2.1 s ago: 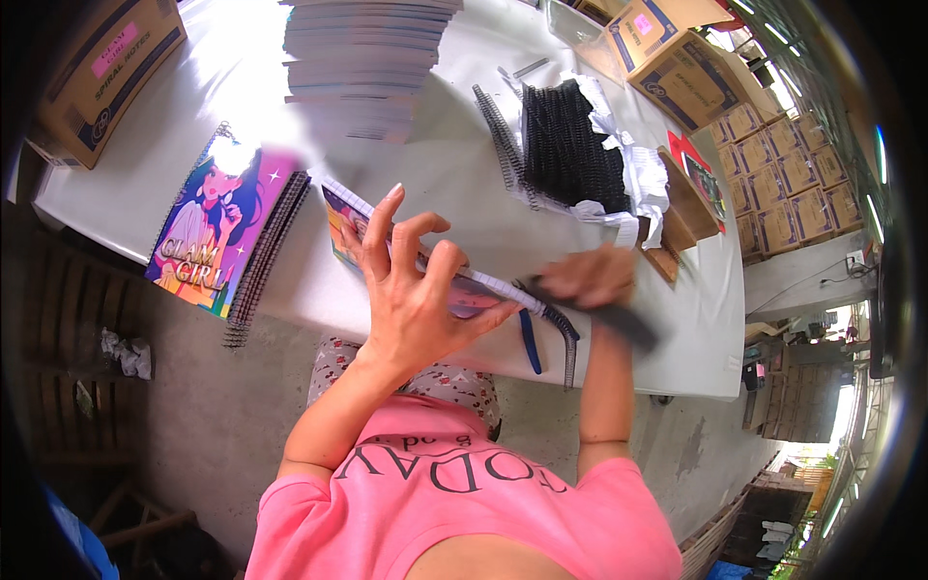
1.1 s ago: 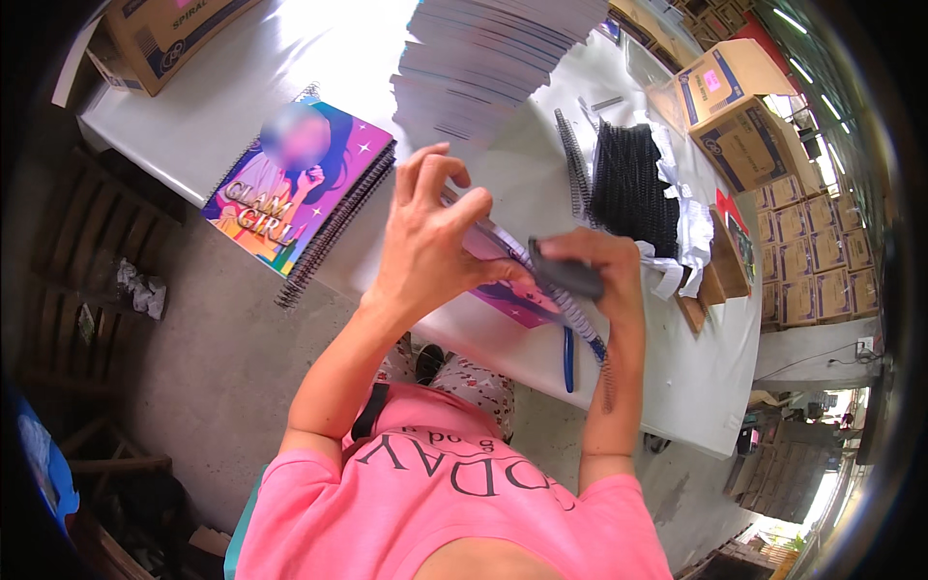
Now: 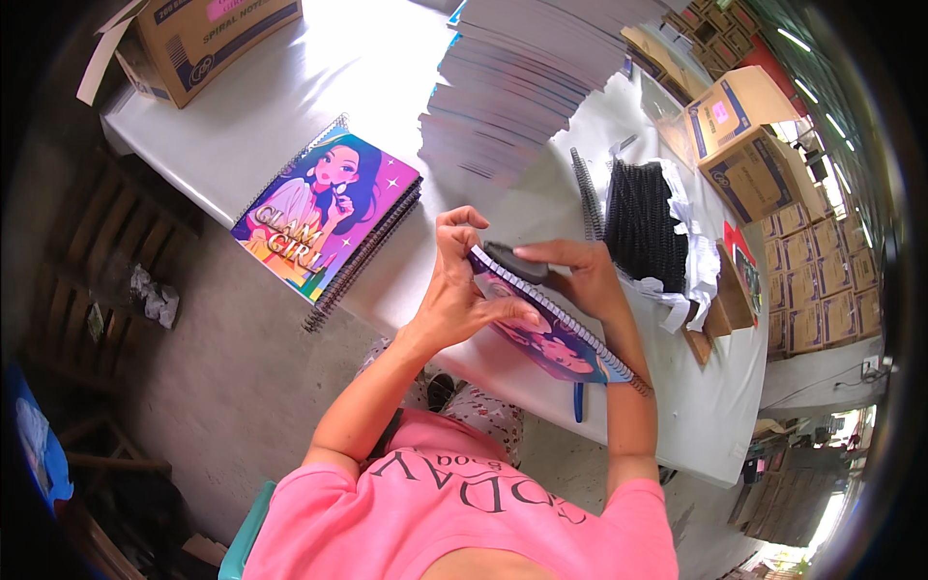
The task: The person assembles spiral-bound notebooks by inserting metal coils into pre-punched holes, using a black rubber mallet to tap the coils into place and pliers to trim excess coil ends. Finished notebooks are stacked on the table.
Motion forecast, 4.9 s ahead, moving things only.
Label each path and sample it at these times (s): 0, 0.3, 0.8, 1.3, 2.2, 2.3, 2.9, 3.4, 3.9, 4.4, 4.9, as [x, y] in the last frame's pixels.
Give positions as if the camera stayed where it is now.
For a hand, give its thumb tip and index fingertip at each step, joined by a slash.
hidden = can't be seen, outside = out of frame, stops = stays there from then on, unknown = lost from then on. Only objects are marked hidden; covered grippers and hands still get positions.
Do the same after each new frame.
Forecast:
Glam Girl notebook: [539, 322] [545, 320] [547, 268] [566, 294] [562, 293] [553, 279] [375, 251] [286, 181] [321, 208] [349, 204] [349, 204]
black rubber pad tool: [519, 264] [510, 251] [529, 245] stops
blue-handled pliers: [579, 394] [579, 394] [580, 371] [582, 371] [524, 378] [548, 375] [601, 378] stops
black spiral coil: [563, 316] [561, 309] [555, 257] [576, 280] [570, 284] [552, 259] [381, 177] [418, 158] [367, 253] [368, 240] [368, 240]
left hand: [532, 322]/[474, 245] [528, 300]/[472, 240] [513, 284]/[504, 255] [529, 303]/[532, 287] [506, 301]/[522, 286] [496, 277]/[481, 245] [232, 263]/[218, 234] [88, 235]/[64, 203] [241, 218]/[244, 207] [222, 218]/[223, 207] outside
right hand: [545, 280]/[529, 255] [544, 266]/[523, 244] [569, 382]/[594, 357] [546, 385]/[572, 345] [536, 399]/[524, 355] [540, 390]/[547, 351] [532, 249]/[553, 207] [368, 89]/[403, 8] [395, 195]/[428, 162] [430, 164]/[445, 137] outside

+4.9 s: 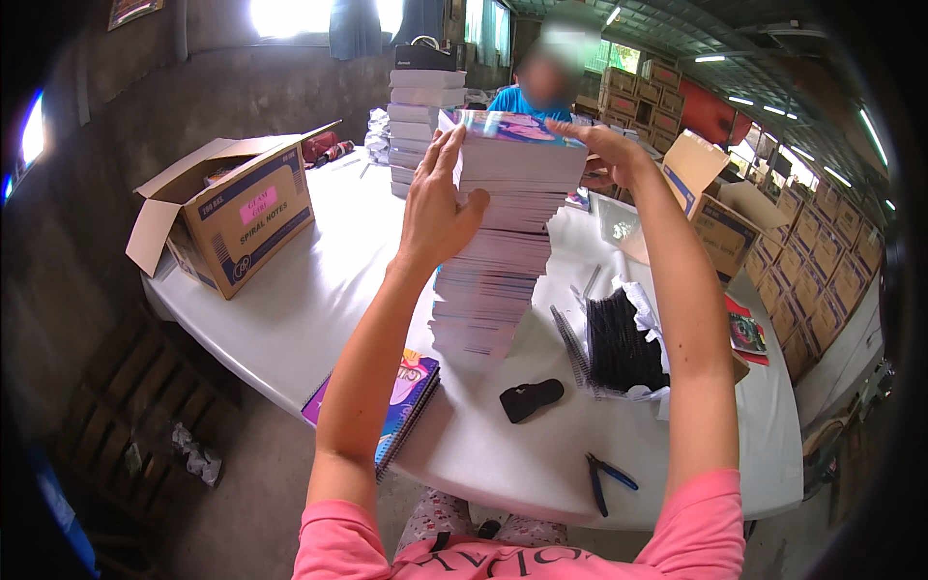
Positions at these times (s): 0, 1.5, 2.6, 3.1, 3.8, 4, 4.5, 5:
Glam Girl notebook: [515, 128] [571, 407] [514, 440] [521, 434] [524, 438] [519, 436] [512, 438] [510, 446]
black rubber pad tool: [531, 399] [531, 399] [531, 399] [531, 399] [531, 399] [531, 399] [531, 399] [571, 390]
black spiral coil: hidden hidden hidden [613, 331] [618, 440] [601, 453] [609, 462] [608, 467]
black spiral coil: hidden hidden [574, 345] [535, 365] stops
left hand: [477, 197]/[465, 131] [501, 406]/[479, 349] [555, 455]/[544, 450] [555, 449]/[546, 441] [567, 448]/[539, 436] [567, 448]/[540, 433] [559, 453]/[548, 432] [560, 462]/[535, 448]
right hand: [553, 127]/[565, 153] [636, 404]/[632, 388] [572, 340]/[578, 318] [613, 317]/[614, 303] [606, 444]/[600, 429] [600, 459]/[590, 440] [601, 449]/[586, 438] [570, 407]/[561, 399]

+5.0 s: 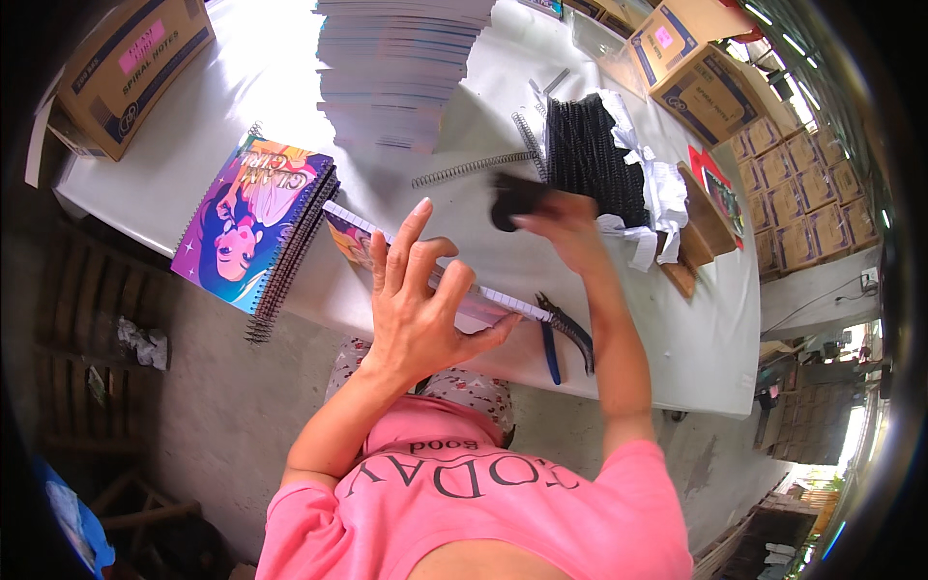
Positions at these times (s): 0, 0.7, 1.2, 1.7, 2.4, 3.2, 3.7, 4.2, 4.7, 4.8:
Glam Girl notebook: [428, 280] [420, 268] [436, 272] [445, 283] [455, 284] [438, 276] [439, 232] [446, 235] [450, 243] [429, 252]
black rubber pad tool: [522, 202] [577, 284] [553, 290] [483, 241] [436, 222] [520, 211] stops
blue-handled pliers: [557, 333] [557, 333] [557, 333] [557, 333] [557, 333] [557, 333] [561, 333] [455, 322] [427, 352] [458, 325]
black spiral coil: [571, 328] [570, 319] [528, 317] [513, 293] [472, 263] [451, 233] [443, 199] [450, 202] [456, 216] [430, 219]
left hand: [502, 307]/[465, 285] [520, 307]/[477, 249] [461, 277]/[414, 226] [470, 281]/[405, 225] [457, 274]/[368, 200] [402, 226]/[386, 224] [415, 262]/[402, 235] [407, 277]/[405, 241] [399, 280]/[399, 251] [386, 265]/[355, 231]
right hand: [519, 226]/[507, 213] [550, 292]/[540, 283] [522, 262]/[503, 251] [487, 231]/[479, 223] [474, 233]/[449, 214] [540, 277]/[561, 236] [553, 344]/[577, 317] [439, 338]/[441, 293] [457, 345]/[440, 315] [461, 344]/[462, 306]

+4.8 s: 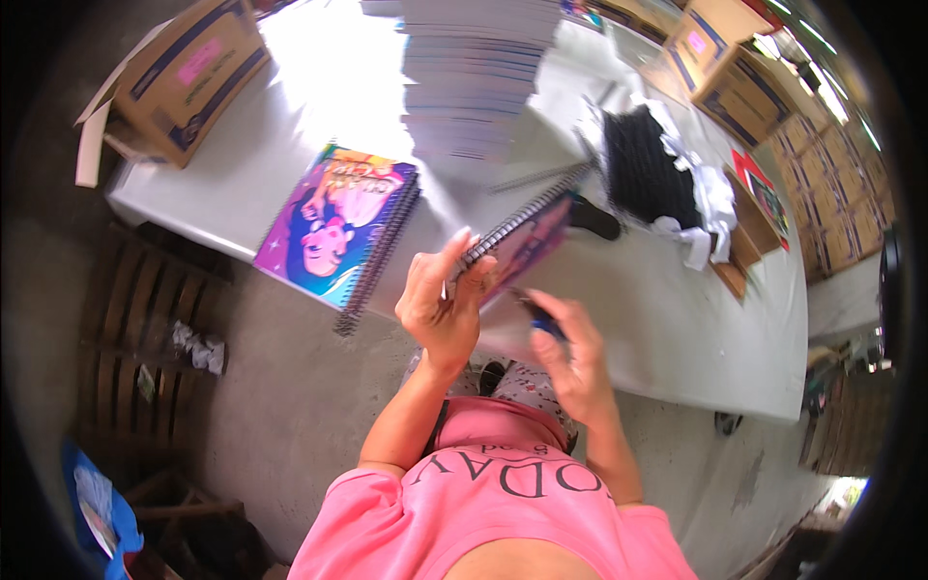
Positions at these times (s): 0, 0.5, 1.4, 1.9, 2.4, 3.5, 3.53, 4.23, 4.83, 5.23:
Glam Girl notebook: [519, 246] [448, 259] [343, 230] [349, 213] stops
blue-handled pliers: [541, 316] [625, 323] stops
black spiral coil: [519, 217] [415, 179] [300, 198] [293, 193] stops
left hand: [476, 261]/[451, 229] [276, 289]/[260, 263] [238, 254]/[275, 231] [192, 214]/[189, 181] outside outside outside outside unknown
right hand: [544, 333]/[542, 300] [559, 262]/[583, 189] [431, 143]/[409, 159] outside outside outside outside outside outside unknown

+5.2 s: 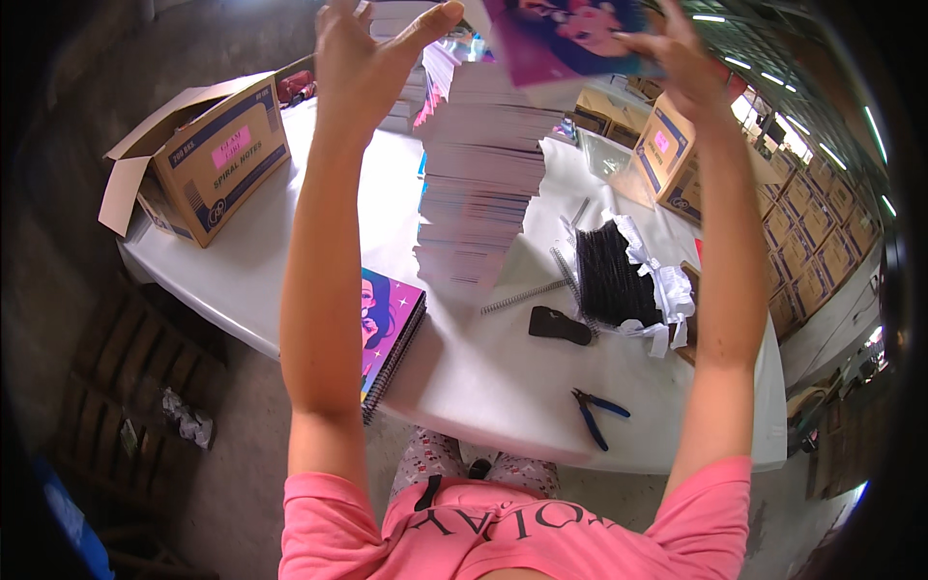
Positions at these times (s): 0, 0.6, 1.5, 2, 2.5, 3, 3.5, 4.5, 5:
Glam Girl notebook: [568, 32] [532, 382] [504, 365] [500, 358] [510, 359] [514, 360] [507, 358] [505, 355] [503, 351]
black rubber pad tool: [560, 326] [560, 326] [560, 326] [560, 326] [560, 326] [560, 326] [560, 326] [601, 372] [571, 351]
black spiral coil: [525, 296] [525, 296] [517, 295] [538, 274] [608, 366] [605, 378] [604, 377] [608, 395] [603, 384]
left hand: [460, 7]/outside [482, 379]/[460, 322] [534, 388]/[558, 364] [548, 382]/[566, 358] [550, 374]/[561, 351] [557, 375]/[562, 343] [560, 384]/[549, 353] [565, 377]/[532, 365] [568, 380]/[542, 336]
right hand: [622, 36]/outside [564, 391]/[596, 342] [525, 299]/[526, 284] [547, 293]/[536, 273] [601, 372]/[595, 355] [600, 375]/[596, 349] [602, 383]/[583, 369] [601, 360]/[592, 365] [576, 352]/[567, 339]

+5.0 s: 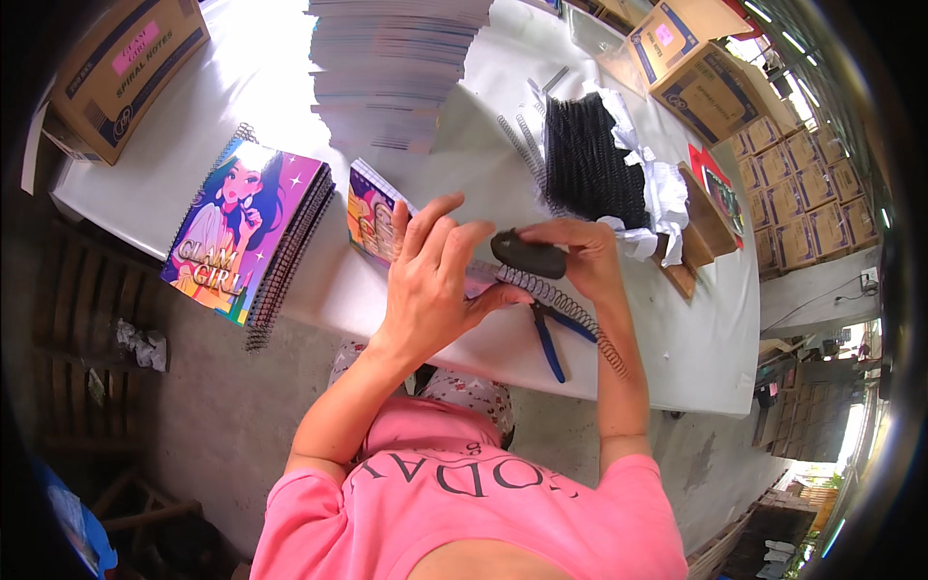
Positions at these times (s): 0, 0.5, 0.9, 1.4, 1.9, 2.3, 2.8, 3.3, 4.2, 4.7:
Glam Girl notebook: [425, 249] [445, 260] [453, 260] [442, 251] [437, 258] [439, 256] [445, 255] [434, 253] [445, 279] [462, 287]
black rubber pad tool: [529, 254] [570, 248] [546, 237] [490, 221] [490, 221] [490, 221] [490, 221] [490, 221] [560, 308] [493, 248]
black spiral coil: [571, 309] [569, 290] [559, 275] [528, 235] [538, 248] [540, 254] [534, 258] [552, 267] [532, 334] [528, 304]
left hand: [521, 296]/[487, 231] [488, 275]/[436, 219] [483, 265]/[429, 226] [484, 246]/[479, 230] [485, 263]/[481, 252] [489, 261]/[475, 253] [479, 266]/[454, 243] [474, 260]/[452, 243] [475, 297]/[424, 258] [471, 283]/[418, 237]
right hand: [537, 255]/[525, 236] [555, 263]/[547, 250] [546, 240]/[540, 222] [527, 258]/[525, 225] [516, 262]/[533, 241] [520, 267]/[531, 249] [508, 265]/[514, 248] [489, 260]/[504, 252] [543, 308]/[526, 293] [502, 252]/[494, 234]

